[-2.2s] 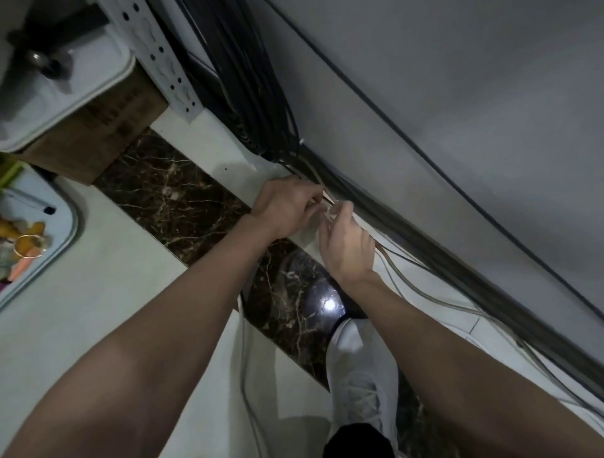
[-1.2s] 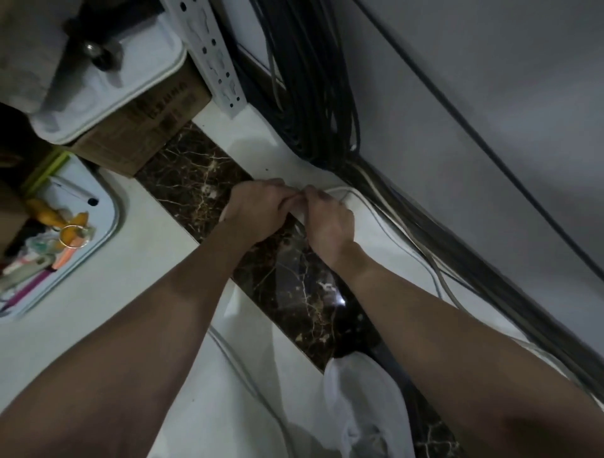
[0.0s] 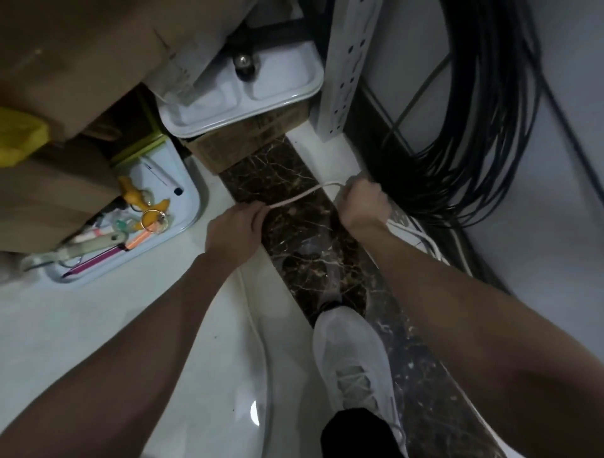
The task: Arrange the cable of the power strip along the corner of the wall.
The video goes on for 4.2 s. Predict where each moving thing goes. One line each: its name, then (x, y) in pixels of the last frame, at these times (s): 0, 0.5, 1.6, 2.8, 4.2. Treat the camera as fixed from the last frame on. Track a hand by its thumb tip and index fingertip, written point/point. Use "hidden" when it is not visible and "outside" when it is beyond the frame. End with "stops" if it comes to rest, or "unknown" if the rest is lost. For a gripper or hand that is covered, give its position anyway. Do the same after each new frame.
white power strip cable: (307, 193) (283, 166) (306, 178) (244, 170) (203, 234)
left hand: (264, 207)/(266, 209) (256, 185)/(254, 190) (201, 242)/(209, 234) (156, 291)/(153, 301) (76, 387)/(25, 366)
right hand: (350, 189)/(359, 183) (311, 167)/(312, 171) (245, 208)/(233, 200) (199, 259)/(203, 248) (159, 277)/(169, 266)

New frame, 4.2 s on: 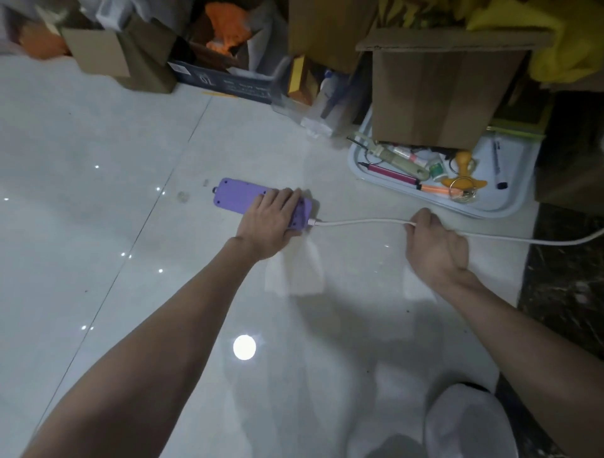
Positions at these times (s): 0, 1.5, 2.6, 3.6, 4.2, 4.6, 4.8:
white power strip cable: (491, 237) outside outside outside outside outside outside
purple and white power strip: (261, 203) (278, 165) hidden hidden hidden hidden hidden
left hand: (295, 235)/(291, 193) (410, 220)/(417, 195) outside outside outside outside outside
right hand: (411, 227)/(424, 227) (499, 244)/(529, 223) outside outside outside outside outside

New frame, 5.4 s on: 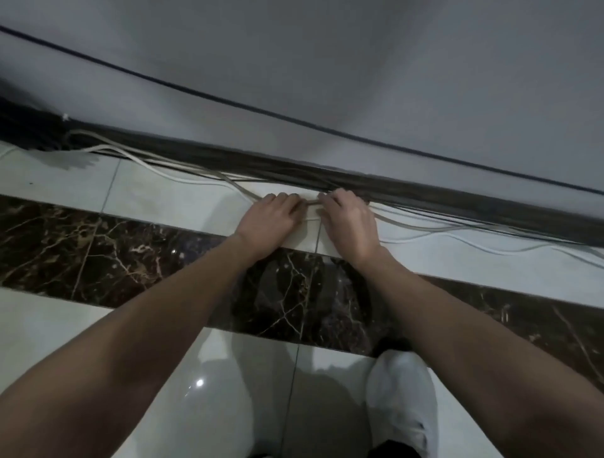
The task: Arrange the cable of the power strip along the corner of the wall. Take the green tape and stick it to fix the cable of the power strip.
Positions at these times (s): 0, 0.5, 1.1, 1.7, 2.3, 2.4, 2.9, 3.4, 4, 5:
white power strip cable: (311, 215) (348, 203) (434, 219) (514, 235) outside outside outside (481, 235) stops
left hand: (281, 225)/(296, 203) (302, 220)/(312, 206) (402, 246)/(411, 233) (532, 274)/(515, 269) outside outside outside unknown
right hand: (326, 213)/(329, 206) (394, 227)/(389, 222) (478, 245)/(483, 231) (567, 267)/(567, 252) outside outside outside outside unknown

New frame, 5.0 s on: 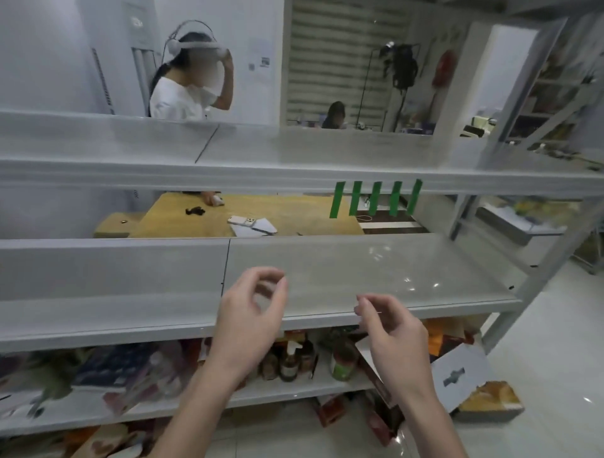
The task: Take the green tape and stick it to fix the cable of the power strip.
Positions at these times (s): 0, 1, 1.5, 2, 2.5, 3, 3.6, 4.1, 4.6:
green tape strip: hidden (333, 258) outside outside outside outside outside outside outside
left hand: (286, 281)/(287, 275) (333, 268)/(335, 271) outside outside outside outside outside outside outside
right hand: (363, 301)/(357, 300) (346, 278)/(342, 279) (164, 454)/outside outside outside outside outside outside outside

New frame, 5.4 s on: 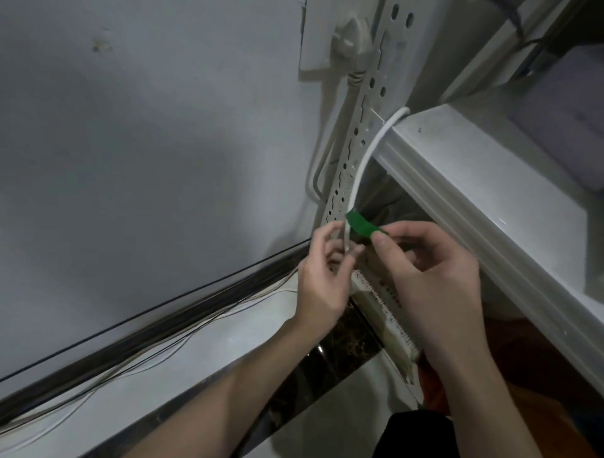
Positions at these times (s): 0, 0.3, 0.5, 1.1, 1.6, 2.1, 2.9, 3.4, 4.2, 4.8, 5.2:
white power strip cable: (348, 231) (346, 204) (352, 196) (360, 203) (360, 201) (361, 197) (367, 193) (368, 189) stops
green tape strip: (362, 226) (342, 218) (339, 208) (342, 188) (311, 177) (348, 179) (345, 173) (345, 171) (352, 172) stops
left hand: (353, 249)/(346, 222) (328, 224)/(331, 198) (325, 217)/(332, 187) (338, 208)/(336, 198) (323, 201)/(339, 195) (330, 192)/(338, 197) (331, 171)/(340, 205) (335, 171)/(340, 205) (341, 164)/(337, 202) (342, 163)/(334, 200) (339, 175)/(337, 180)
right hand: (376, 236)/(380, 233) (360, 224)/(360, 224) (354, 211)/(355, 212) (346, 196)/(353, 190) (329, 187)/(336, 176) (350, 178)/(359, 182) (354, 169)/(360, 186) (344, 171)/(353, 189) (354, 170)/(361, 188) (351, 170)/(361, 192) (353, 167)/(368, 189)

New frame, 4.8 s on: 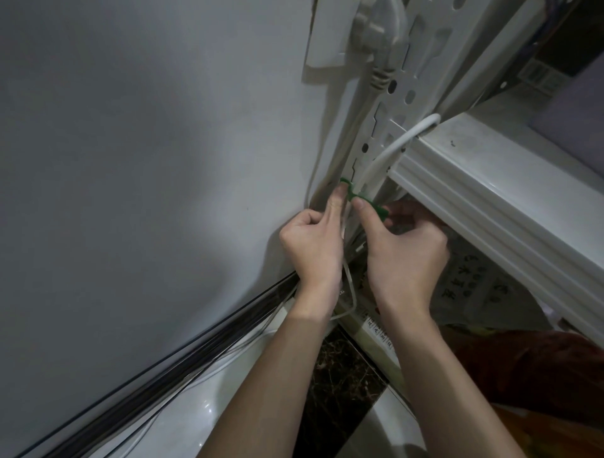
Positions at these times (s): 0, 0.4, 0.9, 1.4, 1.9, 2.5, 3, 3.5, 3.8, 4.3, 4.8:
left hand: (342, 186)/(336, 231) (338, 200)/(335, 206) (342, 211)/(337, 189) (340, 207)/(341, 188) (337, 205)/(342, 188) (340, 206)/(342, 188) (337, 210)/(342, 190) (338, 210)/(343, 191) (337, 209)/(342, 189) (341, 216)/(341, 185) (339, 209)/(336, 182)
right hand: (360, 195)/(374, 220) (362, 191)/(375, 215) (361, 191)/(377, 224) (363, 195)/(376, 221) (359, 190)/(376, 225) (365, 201)/(371, 209) (379, 206)/(377, 206) (383, 222)/(379, 226) (371, 222)/(383, 206) (360, 215)/(376, 196) (359, 194)/(375, 197)

